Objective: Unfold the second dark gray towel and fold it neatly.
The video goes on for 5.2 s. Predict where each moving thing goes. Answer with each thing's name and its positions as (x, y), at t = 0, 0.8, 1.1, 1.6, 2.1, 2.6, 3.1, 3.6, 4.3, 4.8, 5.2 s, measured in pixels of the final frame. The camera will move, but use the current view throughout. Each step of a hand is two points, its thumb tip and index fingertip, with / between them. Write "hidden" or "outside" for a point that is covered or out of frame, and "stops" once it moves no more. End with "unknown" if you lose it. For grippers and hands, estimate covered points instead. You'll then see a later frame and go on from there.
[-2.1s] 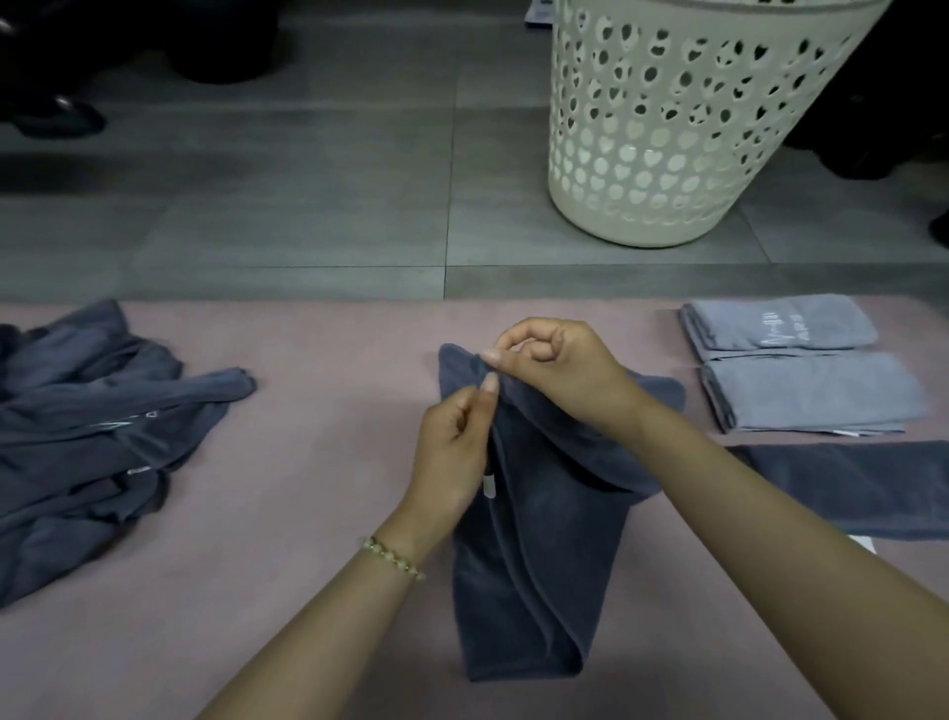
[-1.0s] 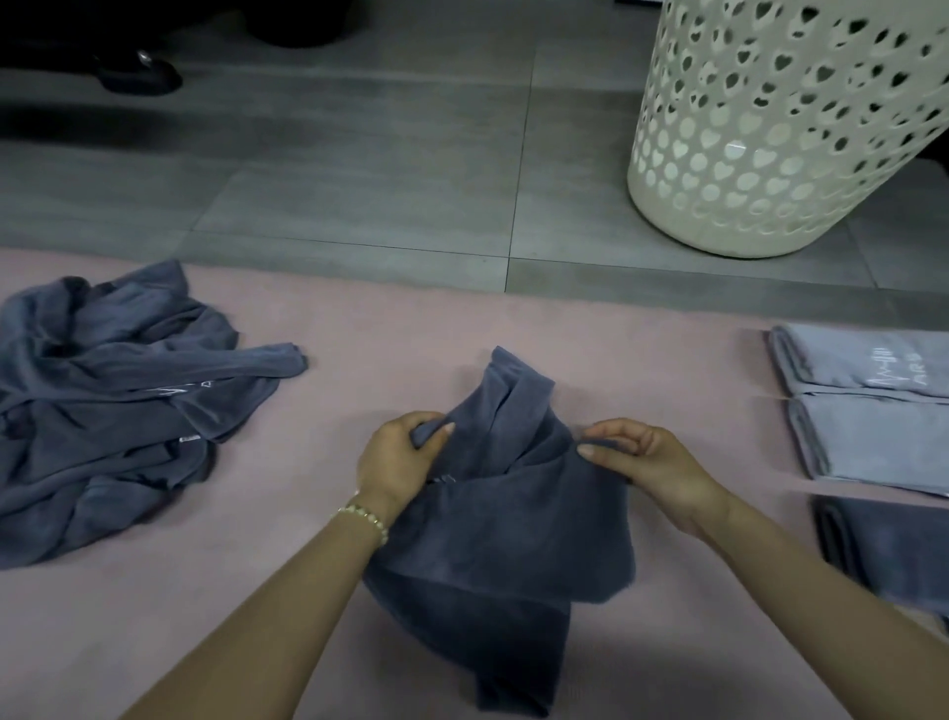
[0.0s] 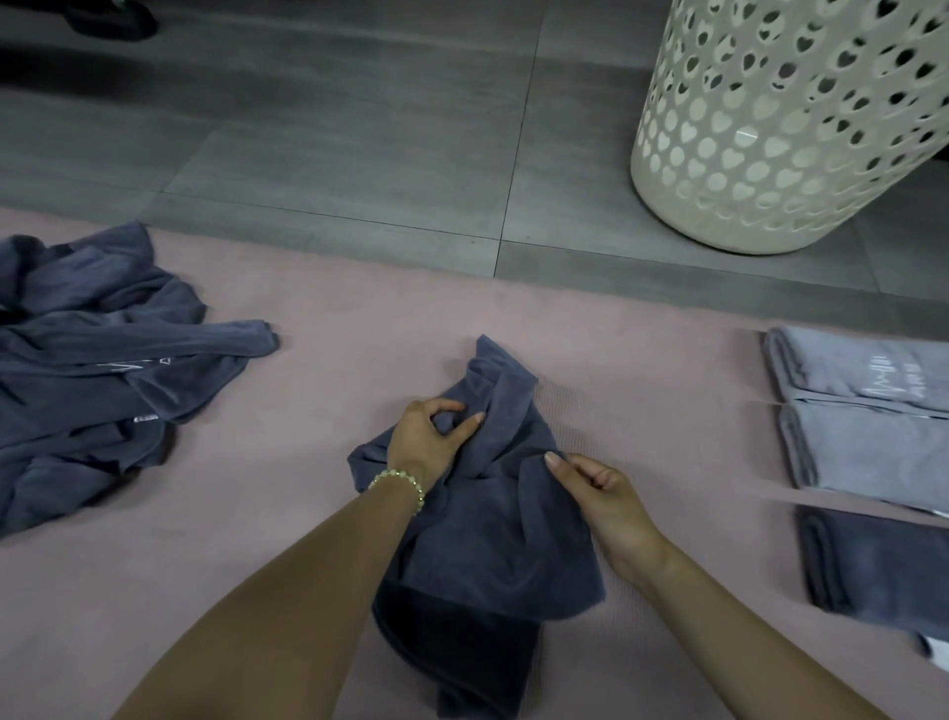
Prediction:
dark gray towel with white logo: (486, 531) (466, 517) (471, 524) (472, 520) (469, 484) hidden hidden hidden outside (562, 472) (534, 524)
left hand: (484, 417)/(470, 414) (455, 387)/(478, 389) (438, 384)/(456, 394) (454, 388)/(466, 405) (499, 310)/(530, 328) unknown
right hand: (544, 456)/(529, 464) (474, 391)/(460, 393) (493, 387)/(482, 392) (471, 396)/(465, 406) (504, 316)/(491, 297) unknown

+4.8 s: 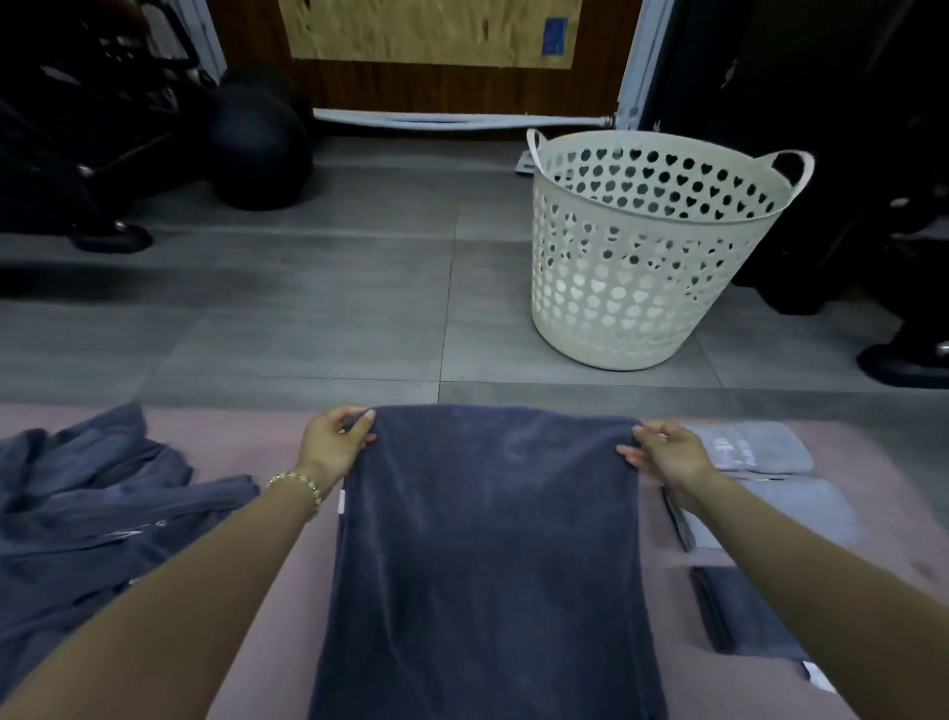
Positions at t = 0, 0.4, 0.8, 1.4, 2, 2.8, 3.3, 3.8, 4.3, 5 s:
dark gray towel with white logo: (492, 564) (484, 618) (485, 618) (483, 629) (483, 625) (489, 528) (483, 588) (481, 686) (479, 680) (479, 652)
left hand: (370, 417)/(369, 414) (362, 627)/(331, 656) (355, 713)/(348, 719) (318, 713)/outside outside (375, 560)/(338, 574) (349, 597)/(343, 608) (348, 651)/(330, 594) (320, 599)/(326, 611) (340, 676)/(336, 700)
right hand: (637, 433)/(638, 432) (624, 650)/(640, 644) outside (645, 712)/outside outside (595, 570)/(623, 574) (611, 624)/(614, 615) (634, 674)/(651, 670) (637, 632)/(639, 640) (615, 675)/(632, 703)

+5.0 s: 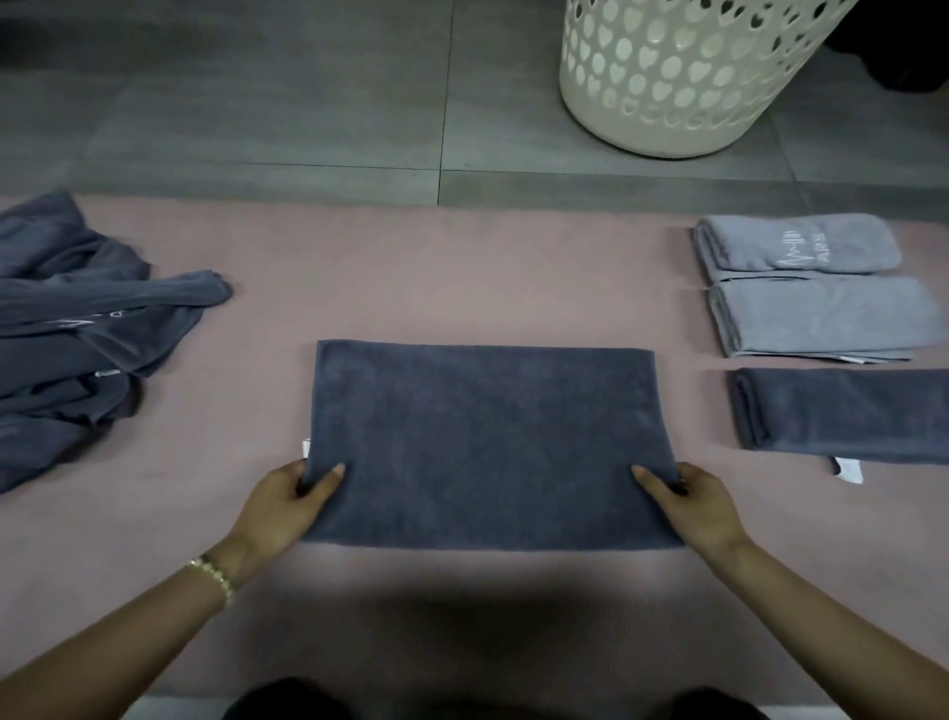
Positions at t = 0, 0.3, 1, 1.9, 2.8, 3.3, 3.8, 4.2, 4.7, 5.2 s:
dark gray towel with white logo: (489, 445) (489, 448) (513, 451) (593, 454) (584, 468) (600, 463) (574, 364) (530, 466) (532, 483) (532, 479)
left hand: (340, 464)/(339, 485) (324, 469)/(315, 489) (422, 439)/(414, 392) (588, 431)/(565, 367) (557, 392)/(527, 380) (603, 373)/(565, 372) (508, 289)/(496, 281) (446, 487)/(436, 484) (450, 501)/(435, 498) (466, 582)/(502, 502)
right hand: (635, 467)/(649, 491) (650, 472)/(657, 490) (574, 466)/(568, 431) (661, 435)/(664, 462) (650, 449)/(657, 474) (676, 510)/(687, 560) (655, 381)/(641, 385) (610, 508)/(628, 526) (622, 520)/(632, 526) (558, 594)/(558, 508)

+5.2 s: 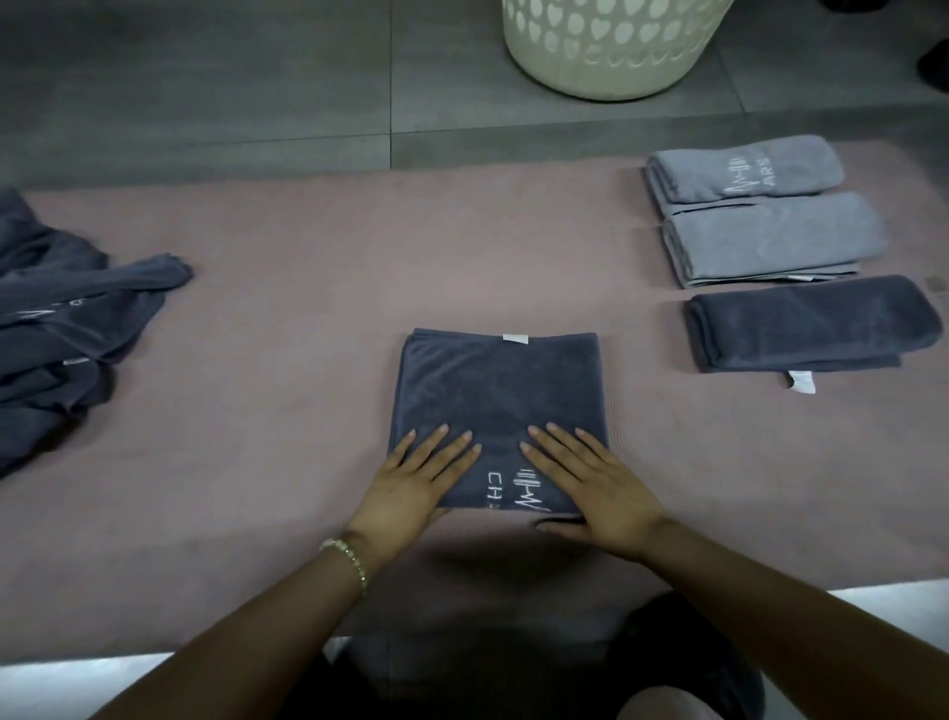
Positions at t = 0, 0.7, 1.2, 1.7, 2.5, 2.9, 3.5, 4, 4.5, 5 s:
dark gray towel with white logo: (501, 420) (494, 427) (489, 423) (485, 418) (475, 423) (475, 415) (675, 395) (908, 410) (865, 431) (855, 431)
left hand: (448, 522)/(473, 444) (420, 418)/(418, 419) (405, 392)/(408, 428) (402, 432)/(384, 431) (406, 400)/(397, 414) (425, 399)/(457, 428) (677, 377)/(663, 343) (858, 430)/(815, 426) (781, 414)/(734, 400) (658, 380)/(635, 363)
right hand: (532, 521)/(528, 444) (561, 406)/(554, 401) (564, 377)/(583, 404) (562, 369)/(575, 394) (456, 414)/(471, 374) (479, 360)/(498, 394) (670, 307)/(669, 300) outside/(944, 357) (939, 419)/outside (918, 353)/outside

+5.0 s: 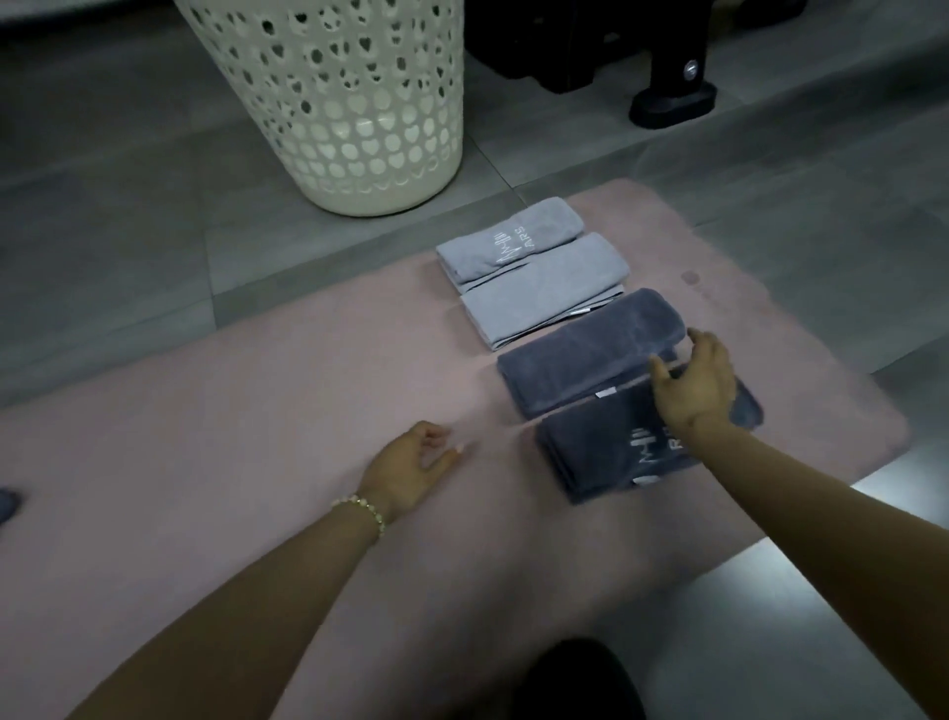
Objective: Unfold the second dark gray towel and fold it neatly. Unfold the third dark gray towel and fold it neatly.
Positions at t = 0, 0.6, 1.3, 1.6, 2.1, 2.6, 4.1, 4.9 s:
dark gray towel with white logo: (638, 435) (487, 478) stops
dark gray towel with white logo: (7, 505) (7, 505) outside outside outside outside (507, 375) (314, 463)
left hand: (467, 451)/(448, 441) outside outside outside outside unknown
right hand: (657, 354)/(700, 329) (218, 590)/(218, 520) (84, 655)/(112, 589) (85, 665)/(112, 596) outside unknown

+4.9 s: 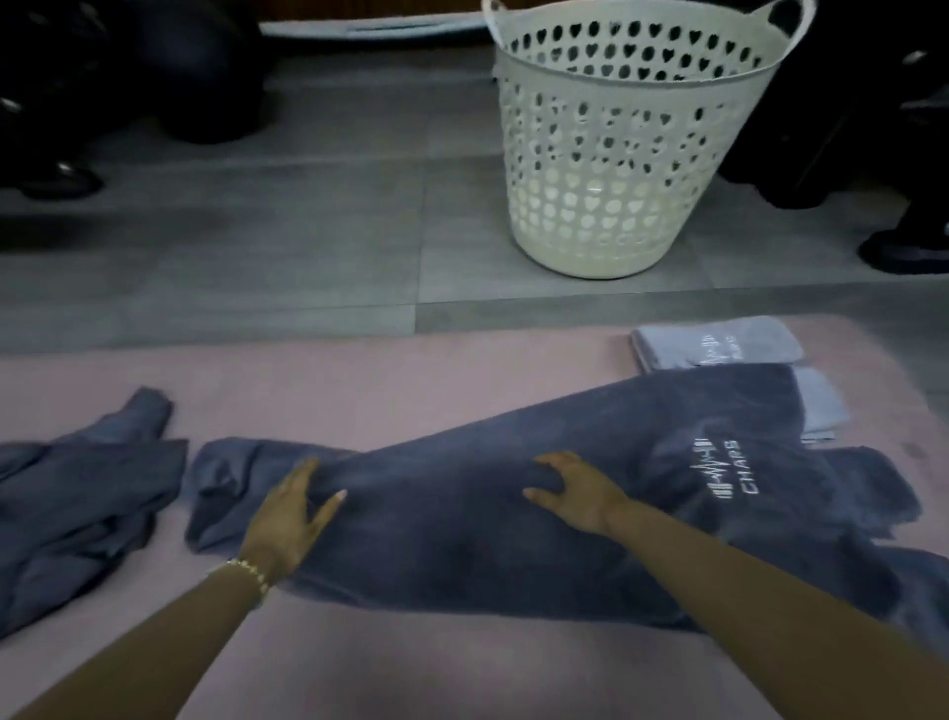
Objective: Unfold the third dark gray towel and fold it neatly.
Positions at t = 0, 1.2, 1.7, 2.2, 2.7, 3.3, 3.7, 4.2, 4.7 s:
dark gray towel with white logo: (534, 512) (374, 576) (412, 497) (451, 491) (424, 518) (408, 523) (381, 453) (375, 463) (365, 473)
left hand: (331, 478)/(300, 448) (205, 660)/(170, 685) (180, 529)/(178, 545) (213, 523)/(242, 536) (159, 604)/(143, 640) (203, 492)/(190, 517) (187, 395)/(172, 389) (182, 583)/(170, 615) (114, 574)/(121, 584)
right hand: (523, 486)/(535, 453) (313, 586)/(328, 589) (345, 483)/(344, 464) (409, 543)/(417, 535) (448, 464)/(454, 467) (427, 467)/(434, 475) (406, 342)/(428, 317) (375, 610)/(386, 565) (320, 615)/(341, 619)

